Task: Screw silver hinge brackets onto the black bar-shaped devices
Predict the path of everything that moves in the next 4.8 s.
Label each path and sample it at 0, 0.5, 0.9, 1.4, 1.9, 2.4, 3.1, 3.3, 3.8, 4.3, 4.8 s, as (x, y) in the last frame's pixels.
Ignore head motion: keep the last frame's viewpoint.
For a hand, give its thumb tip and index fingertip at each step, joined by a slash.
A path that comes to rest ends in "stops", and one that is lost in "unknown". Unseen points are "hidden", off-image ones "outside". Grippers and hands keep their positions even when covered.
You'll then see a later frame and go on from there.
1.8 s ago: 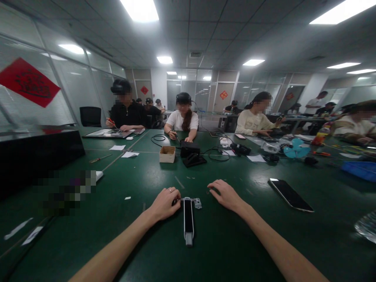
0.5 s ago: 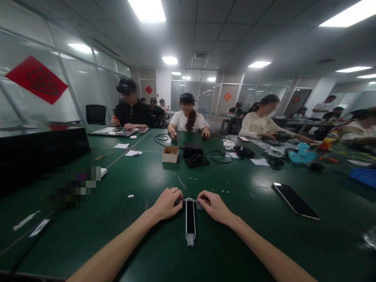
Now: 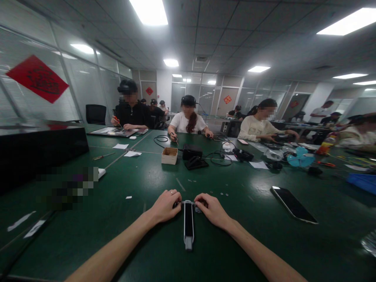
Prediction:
left hand: (179, 204)/(181, 204) (179, 202)/(180, 202) (180, 197)/(182, 197) (191, 208)/(189, 207) (188, 207)/(191, 204) (177, 197)/(178, 197) (181, 202)/(181, 202) (182, 202)/(181, 203) (181, 202)/(180, 203) (181, 202)/(182, 203) (181, 203)/(183, 201)
right hand: (197, 202)/(194, 203) (212, 192)/(210, 189) (207, 193)/(203, 194) (194, 208)/(189, 208) (194, 208)/(189, 205) (200, 200)/(196, 199) (198, 203)/(196, 205) (198, 203)/(196, 205) (198, 204)/(196, 205) (197, 204)/(196, 206) (200, 201)/(199, 199)

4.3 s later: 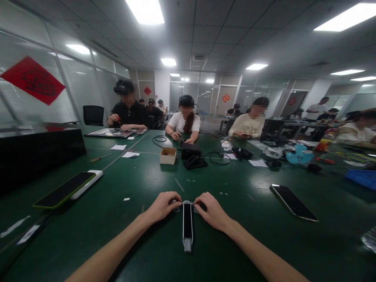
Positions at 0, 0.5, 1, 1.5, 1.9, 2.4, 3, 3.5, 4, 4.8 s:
right hand: (197, 206)/(195, 207) (199, 202)/(198, 201) (221, 194)/(220, 195) (197, 206)/(194, 204) (198, 205)/(195, 203) (198, 204)/(194, 203) (196, 206)/(196, 206) (197, 203)/(195, 207) (197, 205)/(196, 206) (197, 204)/(195, 203)

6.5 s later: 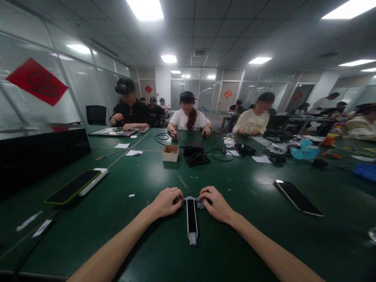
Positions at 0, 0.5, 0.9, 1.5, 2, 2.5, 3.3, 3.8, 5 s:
left hand: (181, 201)/(182, 201) (181, 201)/(183, 201) (181, 199)/(181, 199) (194, 206)/(192, 204) (180, 198)/(182, 196) (181, 200)/(181, 199) (182, 202)/(181, 200) (182, 201)/(181, 201) (179, 194)/(181, 199)
right hand: (204, 199)/(199, 200) (217, 188)/(213, 186) (229, 189)/(228, 191) (192, 204)/(193, 206) (198, 199)/(197, 200) (203, 199)/(200, 199) (200, 200)/(199, 201) stops

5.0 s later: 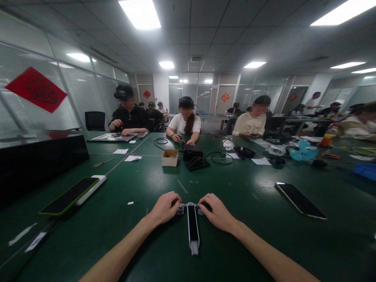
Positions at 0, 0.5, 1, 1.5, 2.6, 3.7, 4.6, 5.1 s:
black bar-shaped device with silver hinge brackets: (193, 226) (192, 225) (192, 225) (192, 225) (192, 225) (253, 181) stops
right hand: (200, 204)/(199, 207) (200, 203)/(198, 206) (200, 203)/(198, 206) (201, 202)/(199, 205) (184, 231)/(188, 215) (252, 181)/(255, 178) (256, 176)/(251, 172) (256, 179)/(249, 173)

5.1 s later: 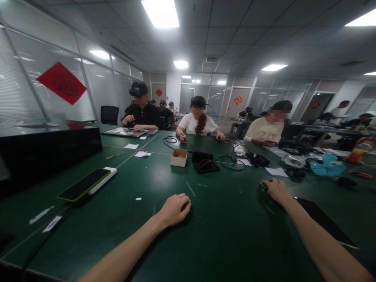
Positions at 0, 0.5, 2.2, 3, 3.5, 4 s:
black bar-shaped device with silver hinge brackets: (269, 190) (269, 192) hidden hidden (281, 196) hidden

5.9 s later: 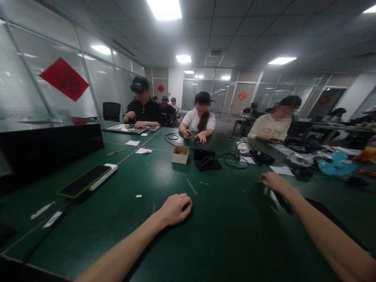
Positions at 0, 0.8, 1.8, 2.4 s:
black bar-shaped device with silver hinge brackets: (280, 200) hidden (283, 189) (285, 189)

